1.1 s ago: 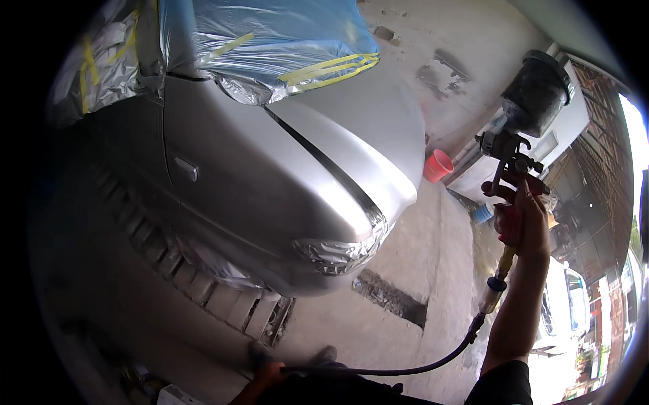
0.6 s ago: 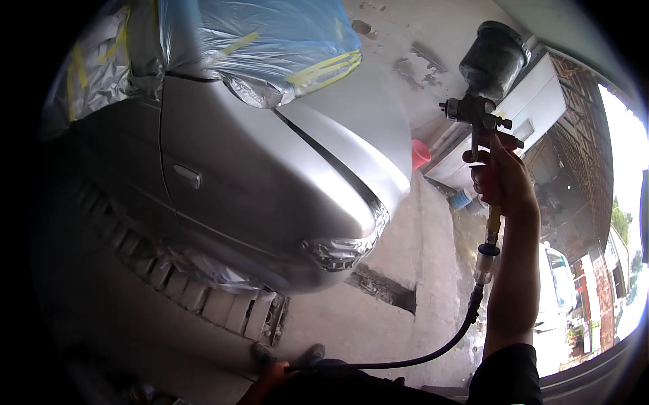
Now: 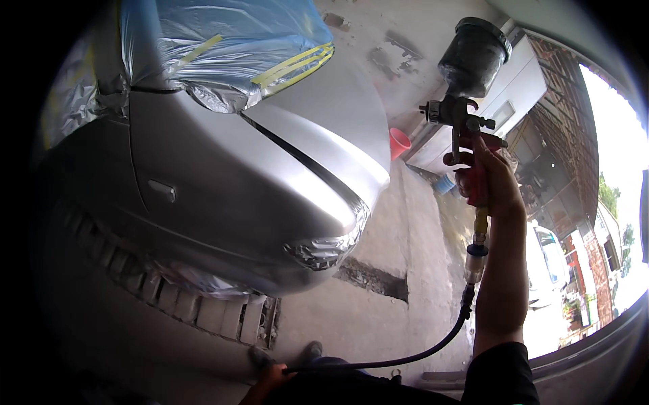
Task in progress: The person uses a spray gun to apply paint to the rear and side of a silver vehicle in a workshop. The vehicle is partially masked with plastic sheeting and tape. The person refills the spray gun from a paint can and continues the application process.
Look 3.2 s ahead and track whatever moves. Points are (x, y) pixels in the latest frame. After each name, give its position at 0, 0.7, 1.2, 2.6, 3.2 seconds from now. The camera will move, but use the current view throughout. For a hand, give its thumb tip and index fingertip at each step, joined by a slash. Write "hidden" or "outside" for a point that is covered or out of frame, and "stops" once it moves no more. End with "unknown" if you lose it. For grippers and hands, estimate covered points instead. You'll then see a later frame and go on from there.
spray gun with black paint cup: (459, 109) (476, 138) (482, 215) (490, 216) (466, 220)
black air hose: (403, 360) (403, 360) (403, 370) (393, 363) (398, 337)
left hand: (296, 373)/(286, 374) (296, 373)/(286, 373) (287, 373)/(277, 375) (292, 368)/(281, 370) (326, 373)/(312, 378)
right hand: (484, 144)/(463, 147) (492, 169)/(472, 166) (480, 225)/(475, 230) (488, 237)/(478, 232) (463, 235)/(458, 239)

